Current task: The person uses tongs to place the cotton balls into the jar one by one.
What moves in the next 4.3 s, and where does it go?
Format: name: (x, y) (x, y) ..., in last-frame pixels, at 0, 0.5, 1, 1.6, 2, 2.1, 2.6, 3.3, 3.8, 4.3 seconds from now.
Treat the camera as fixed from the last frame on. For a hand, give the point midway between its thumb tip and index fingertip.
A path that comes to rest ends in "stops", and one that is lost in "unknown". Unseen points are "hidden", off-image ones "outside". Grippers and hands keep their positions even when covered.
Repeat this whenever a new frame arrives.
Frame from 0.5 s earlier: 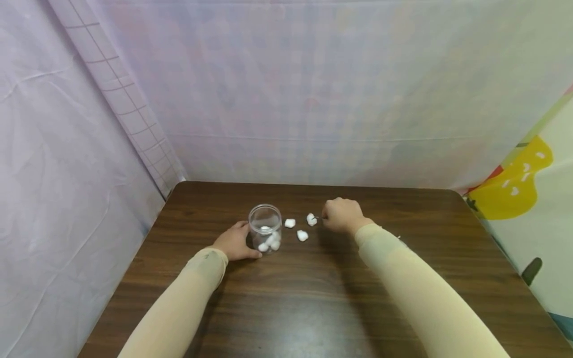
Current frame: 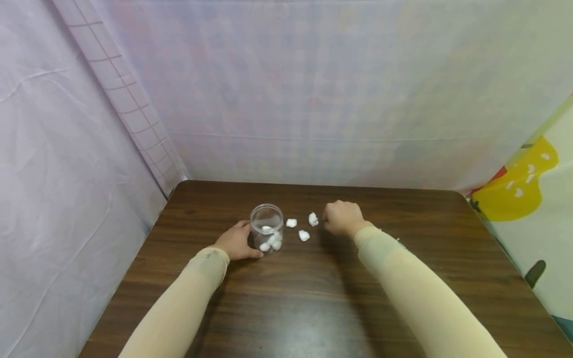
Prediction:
metal tweezers: (321, 220) (323, 219) (326, 217) (325, 215) (317, 207) (313, 203) (287, 204) (280, 213) (284, 207) (305, 208)
white cotton ball: (313, 219) (315, 217) (316, 215) (315, 213) (306, 205) (302, 203) (275, 204) (271, 233) stops
right hand: (340, 221) (343, 218) (344, 219) (347, 216) (339, 210) (334, 208) (308, 208) (301, 215) (304, 209) (321, 210)

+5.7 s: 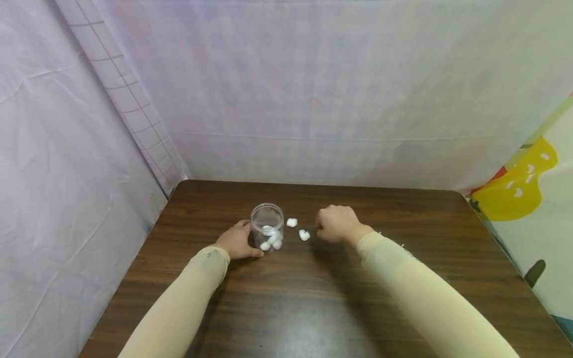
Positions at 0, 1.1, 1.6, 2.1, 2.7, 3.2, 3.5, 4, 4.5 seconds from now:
metal tweezers: (313, 230) (312, 232) (317, 228) (317, 212) (306, 199) (288, 201) (281, 209) (279, 212) (283, 208)
white cotton ball: (304, 235) (304, 235) (308, 230) (305, 215) (294, 202) (275, 205) (271, 213) (272, 235) (272, 235)
right hand: (330, 231) (333, 230) (335, 228) (334, 213) (322, 202) (308, 204) (302, 211) (301, 215) (306, 210)

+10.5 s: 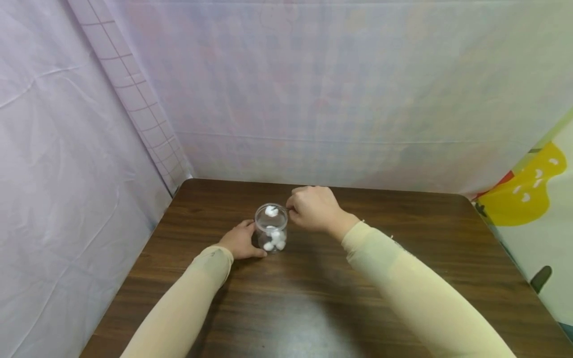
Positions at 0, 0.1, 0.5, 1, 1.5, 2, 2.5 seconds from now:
metal tweezers: hidden (282, 211) (282, 213) (290, 207) (330, 225) (339, 239) (334, 240)
white cotton ball: hidden (271, 214) (263, 239) stops

